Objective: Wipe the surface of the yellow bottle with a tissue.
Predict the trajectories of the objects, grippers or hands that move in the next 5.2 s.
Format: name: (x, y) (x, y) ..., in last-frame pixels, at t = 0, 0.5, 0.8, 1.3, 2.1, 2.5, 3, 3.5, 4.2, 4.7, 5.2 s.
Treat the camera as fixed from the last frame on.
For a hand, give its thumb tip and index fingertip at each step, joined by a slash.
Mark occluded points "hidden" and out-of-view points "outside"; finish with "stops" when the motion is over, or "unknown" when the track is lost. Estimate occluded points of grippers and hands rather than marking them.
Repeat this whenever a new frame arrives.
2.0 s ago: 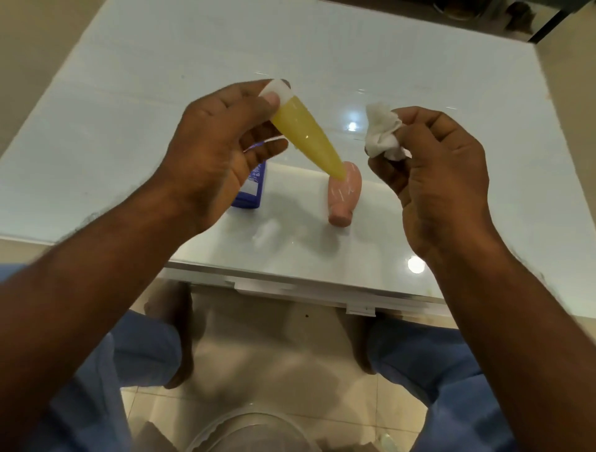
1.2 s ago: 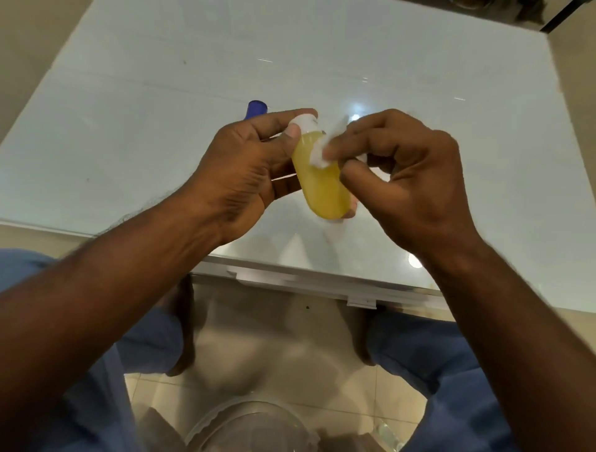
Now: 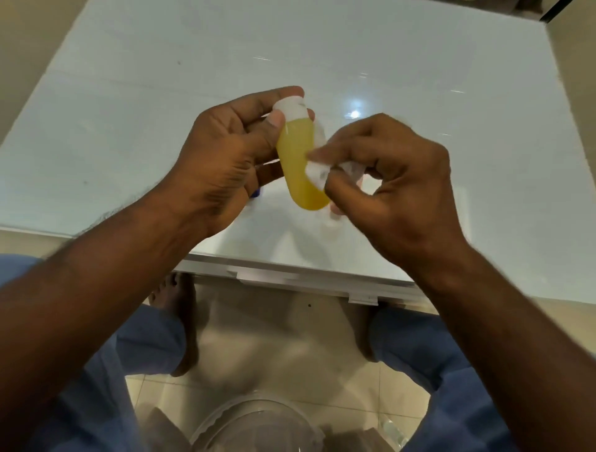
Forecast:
yellow bottle with white cap: (300, 157) (297, 156) (317, 189) (311, 155) (306, 181) (305, 162) (303, 172) (312, 164) (330, 217) (321, 222) (321, 198)
crumpled white tissue: (323, 173) (301, 188) (326, 158) (357, 154) (309, 163) (323, 157) (325, 164) (351, 138) (321, 171) (310, 203) (334, 173)
left hand: (278, 116)/(294, 99) (286, 119)/(288, 108) (306, 136)/(316, 153) (290, 102)/(277, 152) (276, 118)/(267, 168) (271, 105)/(266, 162) (268, 128)/(279, 170) (267, 92)/(269, 147) (297, 136)/(300, 181) (298, 139)/(294, 184) (281, 115)/(299, 155)
right hand: (329, 171)/(319, 159) (317, 189)/(306, 182) (336, 162)/(328, 146) (320, 169)/(338, 143) (300, 213)/(314, 152) (318, 180)/(330, 142) (317, 172)/(341, 170) (368, 147)/(348, 132) (326, 167)/(323, 153) (318, 192)/(311, 186) (348, 167)/(335, 161)

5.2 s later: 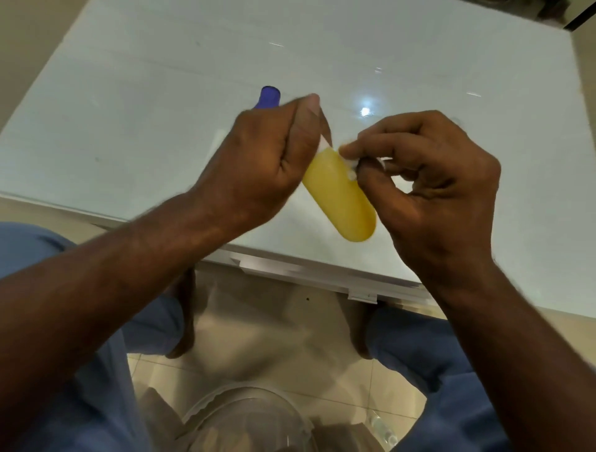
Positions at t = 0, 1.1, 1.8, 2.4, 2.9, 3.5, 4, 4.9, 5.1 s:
yellow bottle with white cap: (337, 189) (328, 168) (324, 145) (329, 137) (335, 158) (338, 161) (352, 144) (358, 146) (354, 136)
crumpled white tissue: (352, 165) (357, 150) (365, 131) (390, 124) (382, 150) (392, 163) (401, 140) (394, 144) (350, 160)
left hand: (305, 100)/(317, 143) (273, 72)/(321, 120) (264, 90)/(303, 137) (282, 97)/(291, 155) (303, 136)/(308, 175) (313, 124)/(303, 163) (320, 131)/(324, 153) (336, 146)/(350, 140) (330, 149)/(349, 134)
right hand: (367, 160)/(355, 153) (380, 161)/(363, 137) (386, 147)/(372, 123) (375, 131)/(388, 109) (371, 153)/(364, 137) (380, 165)/(368, 153) (408, 144)/(402, 115) (401, 146)/(394, 129) (364, 161)/(355, 147)

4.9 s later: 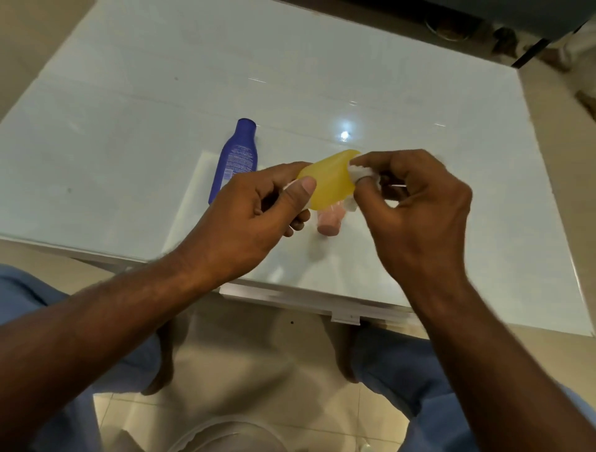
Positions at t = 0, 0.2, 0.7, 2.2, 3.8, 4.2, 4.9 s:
yellow bottle with white cap: (327, 179) (323, 170) (316, 185) (299, 205) (295, 150) (289, 203) (293, 184)
crumpled white tissue: (361, 177) (320, 193) (337, 182) (319, 204) (348, 160) (398, 142) (415, 144)
left hand: (306, 180)/(320, 173) (301, 182)/(319, 168) (312, 203)/(308, 163) (275, 161)/(302, 140) (261, 125)/(281, 97) (285, 168)/(313, 157) (291, 209)/(291, 156)
right hand: (368, 178)/(360, 164) (333, 193)/(324, 181) (348, 181)/(337, 169) (326, 202)/(317, 195) (366, 154)/(363, 136) (411, 149)/(413, 124) (418, 153)/(421, 128)

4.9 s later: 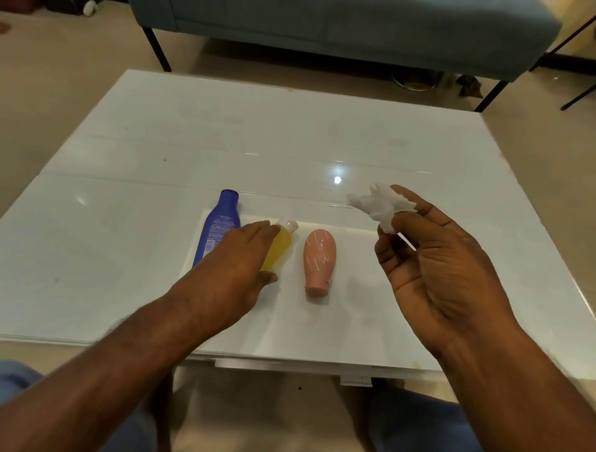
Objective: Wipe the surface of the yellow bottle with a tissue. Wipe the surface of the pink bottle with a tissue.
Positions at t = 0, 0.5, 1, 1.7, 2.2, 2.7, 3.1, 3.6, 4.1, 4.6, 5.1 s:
yellow bottle with white cap: (277, 248) (276, 254) (278, 252) (276, 260) (276, 277) (273, 288) (270, 297) stops
crumpled white tissue: (383, 205) (372, 209) (319, 234) (292, 257) (346, 224) (361, 212) (369, 222) (346, 232) (334, 286) (351, 245) (341, 222)
pink bottle: (319, 262) (319, 262) (319, 262) (319, 262) (319, 262) (319, 262) (321, 277) (312, 283) (297, 297) (315, 235) (306, 242)
left hand: (276, 274)/(273, 221) (275, 280)/(265, 224) (294, 284)/(271, 201) (299, 292)/(279, 194) (284, 301)/(287, 215) (329, 316)/(317, 223) (332, 311)/(325, 224) (329, 329)/(312, 233) (313, 345)/(300, 223) (274, 230)/(288, 252) (277, 243)/(285, 251)
right hand: (388, 213)/(385, 190) (379, 213)/(377, 194) (335, 233)/(336, 214) (298, 264)/(292, 255) (364, 224)/(354, 214) (376, 209)/(371, 204) (379, 211)/(368, 212) (355, 229)/(351, 226) (310, 246)/(312, 268) (352, 212)/(336, 231) (347, 219)/(345, 200)

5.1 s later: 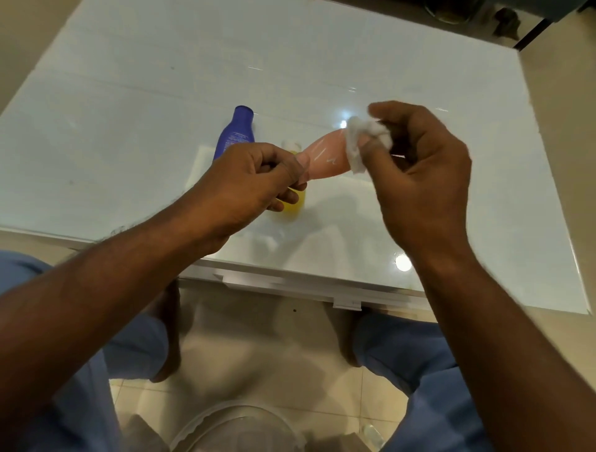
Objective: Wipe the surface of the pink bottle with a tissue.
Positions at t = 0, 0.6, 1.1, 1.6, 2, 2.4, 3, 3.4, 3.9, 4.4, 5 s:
crumpled white tissue: (366, 140) (338, 166) (341, 168) (352, 150) (370, 150) (372, 158) (353, 162) (352, 164) (331, 154) (335, 175) (330, 175)
pink bottle: (331, 155) (324, 150) (327, 143) (322, 151) (331, 153) (330, 155) (316, 166) (312, 170) (312, 193) (304, 174) (294, 167)
left hand: (297, 158)/(303, 169) (299, 153)/(302, 165) (300, 155)/(304, 165) (300, 155)/(300, 160) (313, 167)/(305, 162) (313, 169)/(305, 161) (311, 171)/(301, 170) (312, 176)/(304, 168) (296, 157)/(312, 153) (284, 143)/(306, 139) (277, 134)/(297, 118)
right hand: (373, 136)/(373, 117) (337, 160)/(335, 153) (335, 162)/(336, 157) (340, 157)/(346, 146) (366, 145)/(371, 130) (362, 150)/(362, 141) (340, 156)/(339, 147) (336, 158)/(334, 151) (334, 154)/(327, 142) (325, 172)/(321, 169) (320, 175)/(320, 170)

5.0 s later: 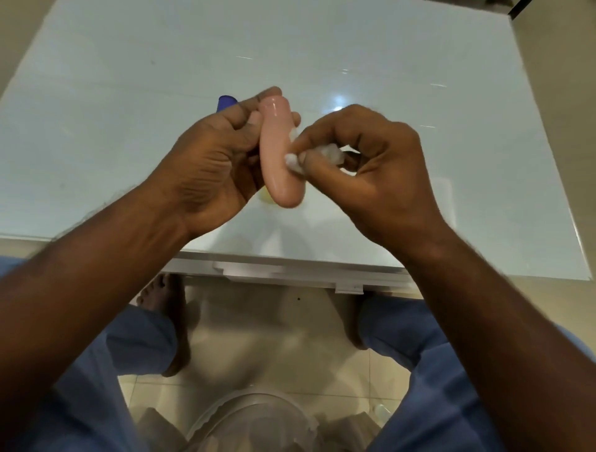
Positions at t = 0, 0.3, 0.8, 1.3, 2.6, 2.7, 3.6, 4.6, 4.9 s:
crumpled white tissue: (314, 157) (313, 162) (313, 154) (319, 140) (311, 149) (308, 145) (305, 141) (338, 87) (307, 119)
pink bottle: (279, 153) (274, 139) (272, 142) (296, 180) (275, 148) (273, 147) (294, 175) (291, 131) (294, 153)
left hand: (259, 120)/(279, 102) (253, 109)/(271, 96) (251, 115)/(266, 111) (282, 135)/(300, 145) (252, 93)/(265, 116) (251, 90)/(262, 113) (275, 107)/(282, 141) (259, 87)/(251, 130) (274, 98)/(268, 131)
right hand: (304, 157)/(304, 152) (302, 160)/(301, 157) (303, 152)/(298, 147) (314, 140)/(306, 134) (312, 157)/(300, 153) (312, 153)/(299, 148) (319, 147)/(299, 139) (356, 96)/(344, 92) (297, 145)/(301, 105)

